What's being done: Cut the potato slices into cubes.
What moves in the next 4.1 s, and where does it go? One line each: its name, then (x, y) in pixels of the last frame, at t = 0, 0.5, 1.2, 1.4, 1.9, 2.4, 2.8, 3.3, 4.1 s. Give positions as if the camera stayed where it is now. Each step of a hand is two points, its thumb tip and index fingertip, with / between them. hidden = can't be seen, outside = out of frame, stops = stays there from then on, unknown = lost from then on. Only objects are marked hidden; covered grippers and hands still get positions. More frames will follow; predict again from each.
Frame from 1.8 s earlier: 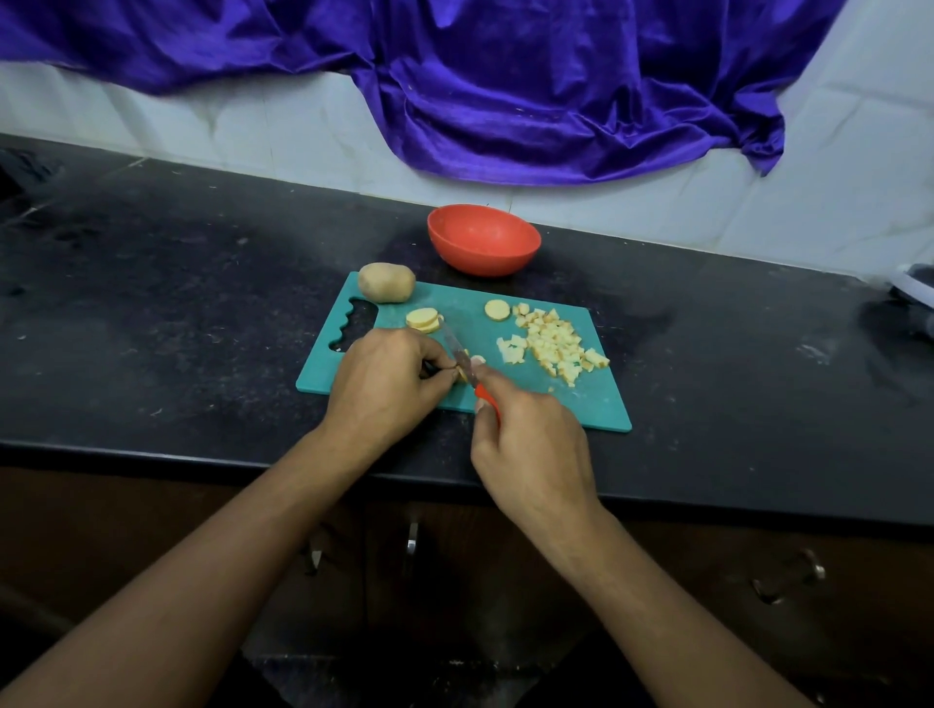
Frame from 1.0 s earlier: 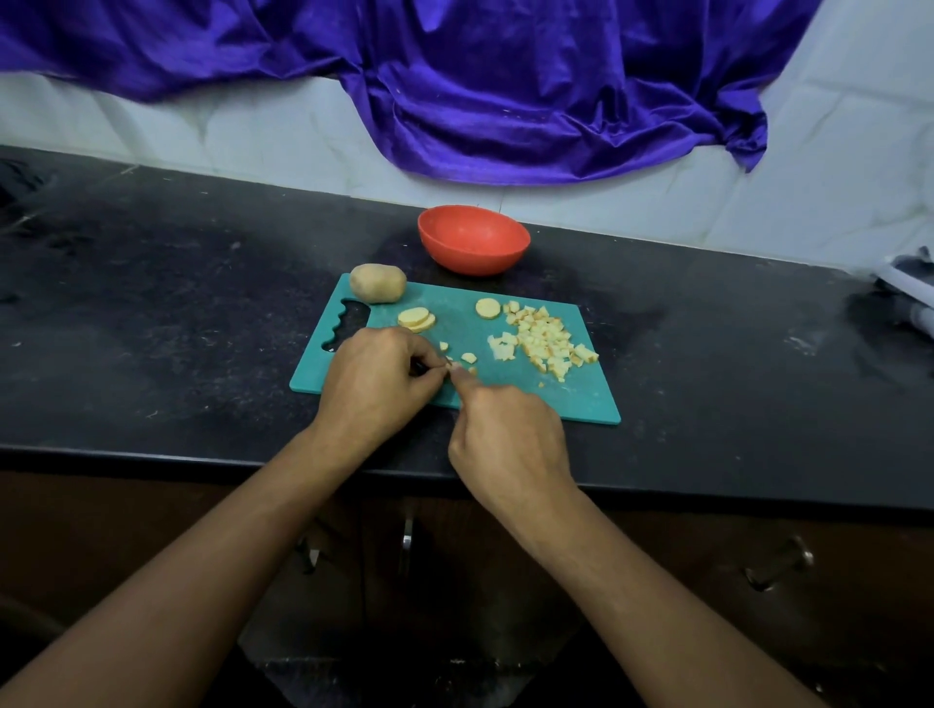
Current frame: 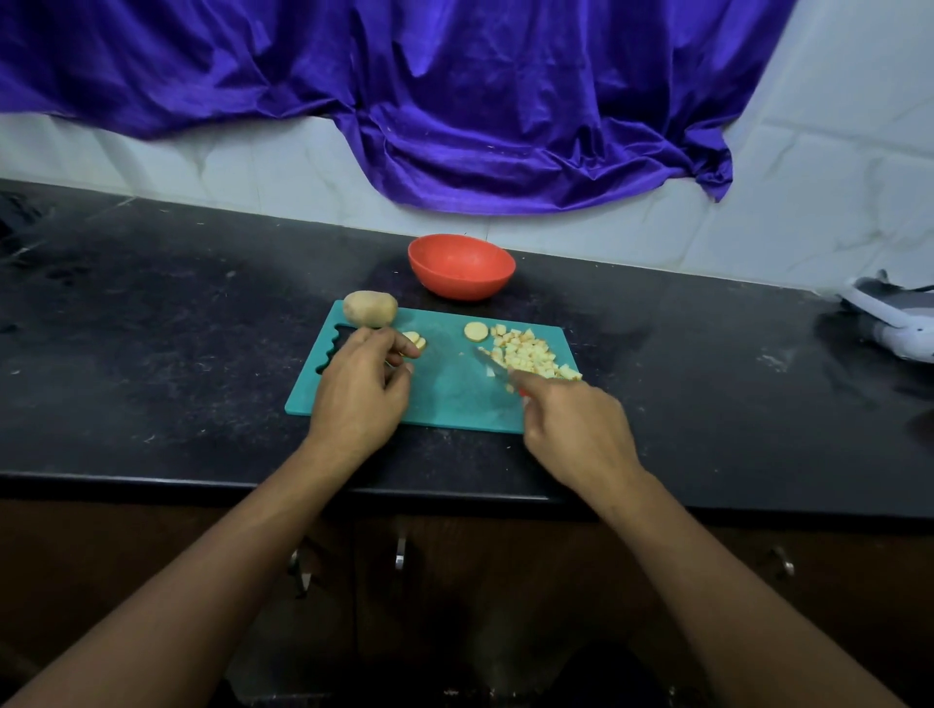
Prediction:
orange-handled knife: (504, 371) (538, 348) (541, 345) (540, 346) (528, 355) (522, 358) (508, 367) (471, 381) (464, 380)
round potato slice: (476, 331) (476, 331) (481, 336) (481, 345) (467, 377) (458, 382) stops
left hand: (404, 363)/(413, 354) (430, 357)/(432, 348) (476, 330)/(479, 326) (474, 343)/(483, 338) (472, 378)/(468, 373) (450, 360)/(457, 362) (462, 387)/(454, 375) (456, 385)/(447, 376) (453, 385)/(444, 378)
right hand: (532, 393)/(510, 359) (544, 369)/(544, 336) (545, 367)/(544, 336) (544, 369)/(545, 338) (534, 375)/(533, 343) (533, 376)/(530, 345) (521, 385)/(514, 347) (492, 407)/(479, 365) (483, 407)/(470, 362)

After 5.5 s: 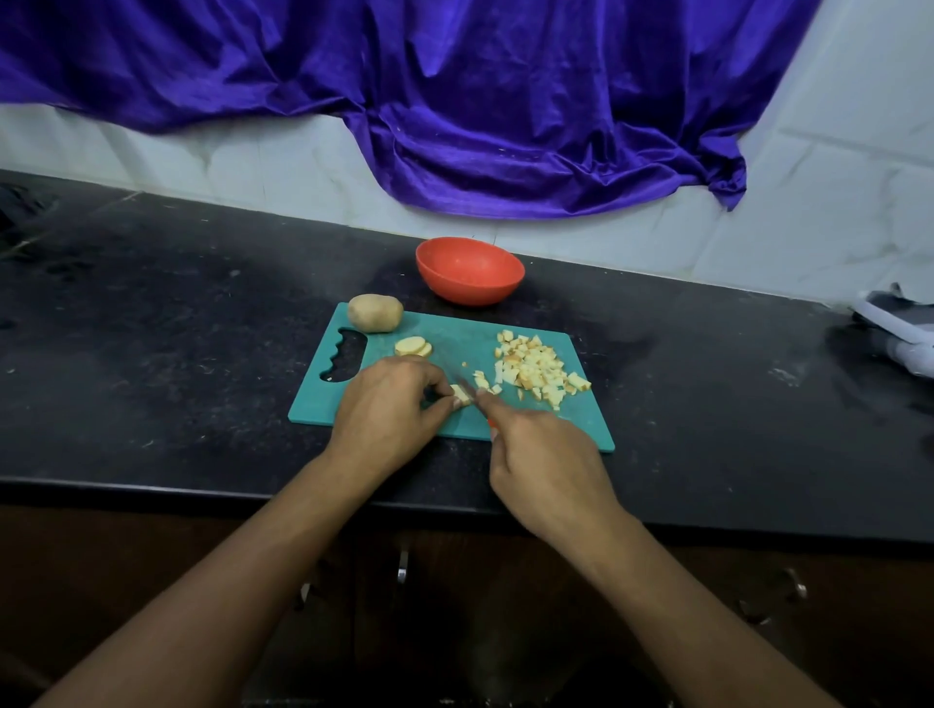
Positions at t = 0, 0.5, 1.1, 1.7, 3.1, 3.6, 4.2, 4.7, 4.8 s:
orange-handled knife: (470, 391) (470, 395) (462, 392) (478, 406) (482, 393) (524, 364) stops
left hand: (461, 391)/(449, 391) (458, 395)/(449, 394) (452, 396)/(449, 393) (454, 397)/(448, 396) (447, 397)/(446, 395) (455, 395)/(509, 388) (439, 393)/(485, 387) (468, 395)/(481, 376) (472, 389)/(474, 368)
right hand: (492, 423)/(475, 368) (494, 429)/(478, 377) (487, 427)/(473, 372) (491, 421)/(471, 375) (496, 409)/(480, 372) (538, 392)/(533, 355) stops

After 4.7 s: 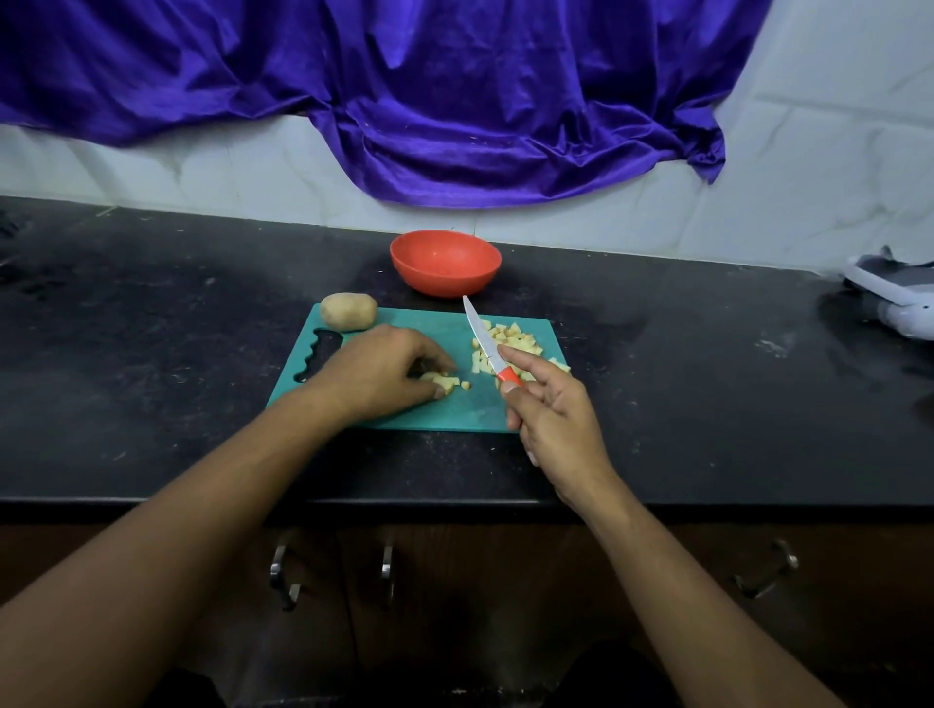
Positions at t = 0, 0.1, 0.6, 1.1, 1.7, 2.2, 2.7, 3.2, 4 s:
orange-handled knife: (493, 353) (493, 354) (484, 389) (455, 393) (459, 395) (461, 387) (437, 371) (425, 369) (459, 377)
round potato slice: (444, 382) (442, 383) (438, 384) (432, 384) (427, 380) (425, 381) stops
left hand: (442, 387)/(456, 367) (446, 381)/(448, 360) (428, 386)/(410, 352) (428, 386)/(425, 360) (439, 382)/(427, 351) (435, 381)/(424, 348) (431, 380)/(422, 357) stops
right hand: (509, 381)/(504, 343) (509, 382)/(502, 344) (496, 407)/(488, 362) (467, 411)/(455, 369) (469, 410)/(455, 372) (465, 396)/(453, 355) (445, 387)/(436, 349) (437, 407)/(431, 354) (468, 386)/(451, 348)

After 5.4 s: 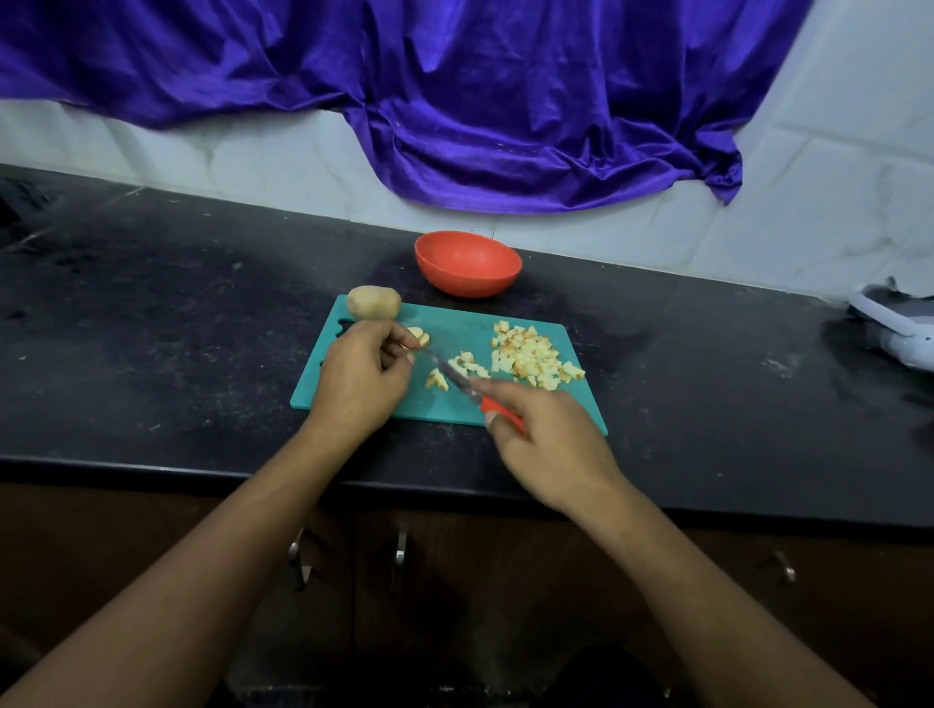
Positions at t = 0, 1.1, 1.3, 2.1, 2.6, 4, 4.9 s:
orange-handled knife: (473, 391) (509, 347) (485, 370) stops
oval potato slice: (416, 333) (416, 333) (416, 333) (417, 334) (412, 343) (442, 385) (442, 385)
oval potato slice: (423, 340) (423, 340) (423, 340) (423, 340) (423, 340) (432, 353) (443, 381)
left hand: (405, 356)/(415, 347) (405, 352)/(414, 346) (406, 353)/(413, 346) (426, 342)/(405, 321) (422, 341)/(417, 337) (434, 363)/(429, 343) (434, 360)/(446, 361)
right hand: (489, 406)/(469, 368) (527, 355)/(513, 345) (499, 371)/(486, 356) (504, 380)/(498, 350) stops

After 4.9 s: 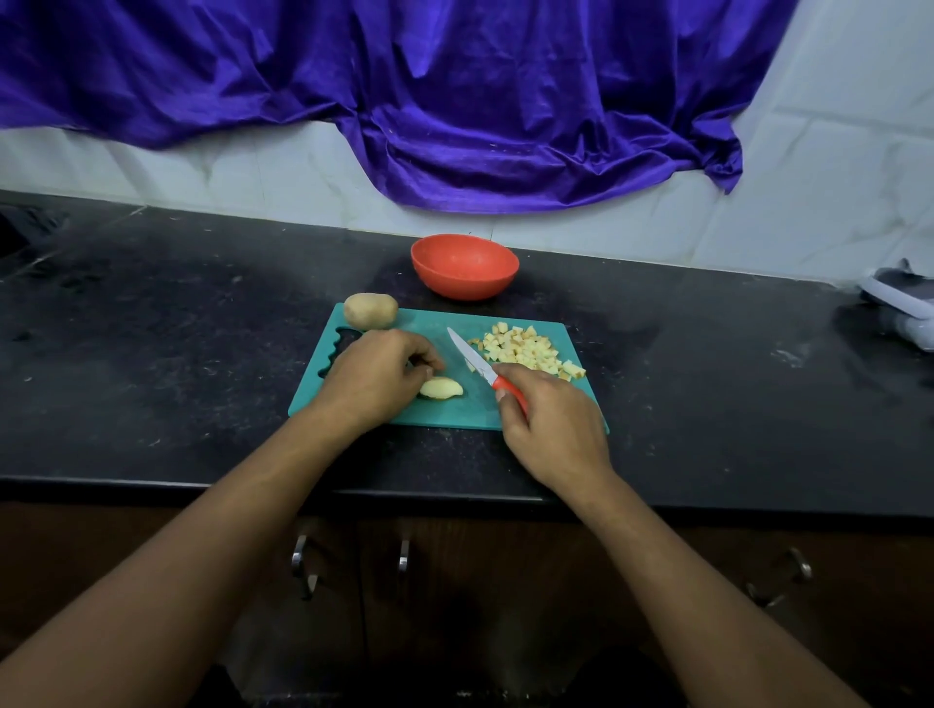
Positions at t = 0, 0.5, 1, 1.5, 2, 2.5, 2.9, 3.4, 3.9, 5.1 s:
orange-handled knife: (487, 372) (488, 371) (487, 371) (487, 371) (483, 379) (475, 372) (453, 375) (474, 389) (450, 385) (436, 381)
oval potato slice: (441, 393) (444, 391) (440, 387) (438, 377) stops
left hand: (430, 365)/(443, 365) (442, 373)/(442, 369) (450, 391)/(449, 368) (446, 369)/(441, 350) (445, 372)/(440, 358) (445, 370)/(437, 358) (442, 372)/(437, 358) (437, 375)/(431, 359) (438, 373)/(431, 363) (430, 374)/(424, 372)
right hand: (502, 383)/(496, 355) (501, 383)/(496, 356) (500, 384)/(494, 355) (501, 383)/(496, 355) (500, 390)/(483, 355) (486, 382)/(469, 342) (467, 398)/(454, 355) (485, 399)/(468, 364) (458, 400)/(442, 358) (459, 423)/(445, 368)

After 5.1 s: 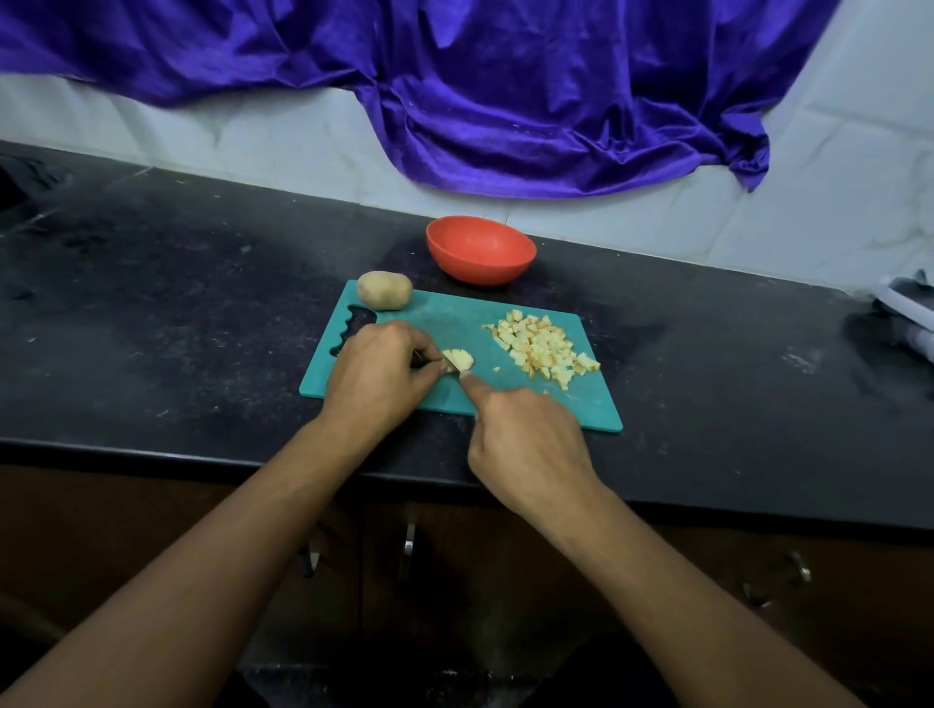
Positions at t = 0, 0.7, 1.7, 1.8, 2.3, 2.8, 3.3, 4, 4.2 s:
orange-handled knife: (452, 366) (450, 363) (484, 335) (478, 328) (449, 326) (448, 320) (438, 330) stops
left hand: (445, 359)/(439, 356) (436, 360)/(438, 358) (418, 360)/(434, 344) (419, 360)/(435, 345) (428, 366)/(439, 357) (435, 371)/(440, 357) (438, 372)/(437, 361) (432, 365)/(442, 354) (451, 369)/(444, 354)
right hand: (474, 410)/(462, 354) (464, 380)/(445, 348) (493, 373)/(490, 357) (463, 376)/(483, 356) (456, 372)/(452, 353) (465, 370)/(456, 350) (455, 381)/(448, 356) (441, 378)/(448, 358) (444, 377)/(448, 357)

